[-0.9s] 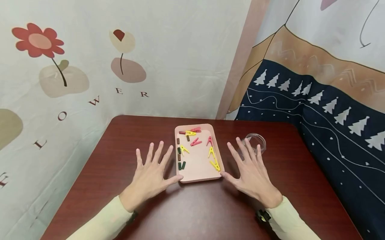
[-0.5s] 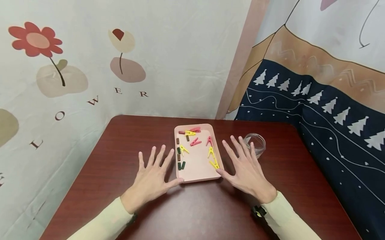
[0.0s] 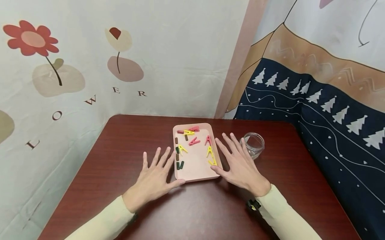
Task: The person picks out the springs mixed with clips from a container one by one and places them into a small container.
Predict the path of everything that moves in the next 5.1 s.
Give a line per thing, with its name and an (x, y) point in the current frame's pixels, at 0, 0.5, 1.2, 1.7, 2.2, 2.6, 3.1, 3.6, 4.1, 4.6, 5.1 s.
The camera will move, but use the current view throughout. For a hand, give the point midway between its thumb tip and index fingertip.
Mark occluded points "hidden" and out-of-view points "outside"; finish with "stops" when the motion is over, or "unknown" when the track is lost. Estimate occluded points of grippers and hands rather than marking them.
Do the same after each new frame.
dark green spring: (182, 165) (182, 165) (182, 165) (182, 165) (182, 165) (182, 165) (182, 165) (182, 163) (183, 162) (185, 160) (191, 157)
right hand: (208, 153) (205, 152) (199, 152) (192, 154) (186, 158) (181, 161) (176, 164) (178, 166) (179, 165) (180, 162) (186, 159)

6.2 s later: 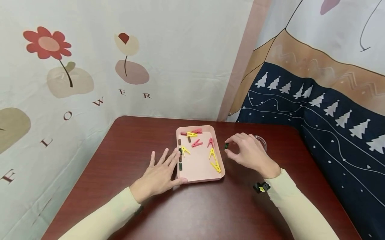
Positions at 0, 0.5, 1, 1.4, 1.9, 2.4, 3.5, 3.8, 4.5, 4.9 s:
dark green spring: (226, 146) (241, 140) (251, 139) (254, 141) hidden hidden hidden hidden hidden hidden
right hand: (221, 148) (236, 142) (247, 141) (249, 142) (249, 142) (249, 141) (238, 141) (231, 141) (208, 148) (196, 154)

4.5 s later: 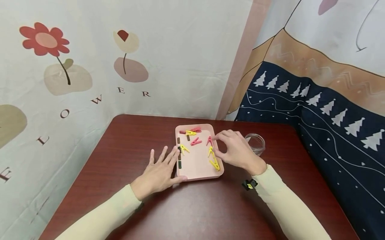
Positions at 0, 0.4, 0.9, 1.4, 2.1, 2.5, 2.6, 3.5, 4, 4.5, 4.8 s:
dark green spring: (180, 165) (180, 165) (180, 165) (180, 165) (180, 163) (182, 163) (182, 162) (192, 156) (200, 151) (211, 147) (219, 143)
right hand: (207, 146) (195, 153) (184, 158) (178, 165) (177, 166) (177, 165) (177, 164) (188, 157) (195, 154) (207, 150) (215, 146)

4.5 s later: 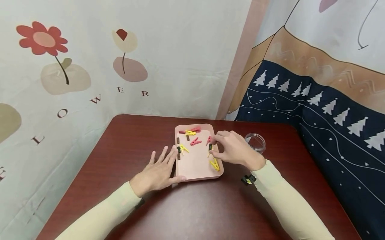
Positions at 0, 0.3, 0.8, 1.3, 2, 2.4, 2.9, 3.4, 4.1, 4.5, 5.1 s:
dark green spring: (211, 147) (219, 143) (232, 139) (245, 136) (251, 140) (251, 140) hidden hidden hidden hidden hidden
right hand: (206, 150) (214, 146) (228, 141) (241, 139) (247, 141) (247, 141) (246, 140) (247, 141) (245, 140) (242, 139) (225, 140)

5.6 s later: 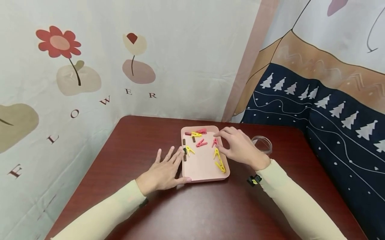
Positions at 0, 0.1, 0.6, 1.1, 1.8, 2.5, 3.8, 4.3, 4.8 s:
brown spring: (185, 158) (185, 158) (185, 158) (185, 158) (185, 157) (185, 156) (196, 149) (204, 148) (217, 146)
right hand: (210, 143) (206, 143) (190, 147) (183, 154) (180, 159) (180, 158) (191, 152) (200, 152) (211, 149)

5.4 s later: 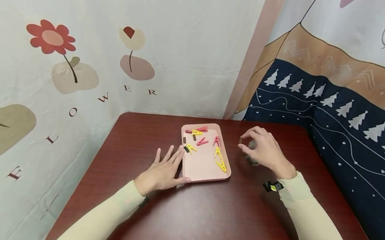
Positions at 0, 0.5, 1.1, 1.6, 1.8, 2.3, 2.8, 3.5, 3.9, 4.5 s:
brown spring: (241, 141) (252, 140) (259, 141) hidden hidden hidden hidden hidden hidden hidden
right hand: (236, 143) (248, 142) (254, 143) (255, 143) (255, 143) (255, 142) (254, 142) (251, 141) (246, 141) (233, 139)

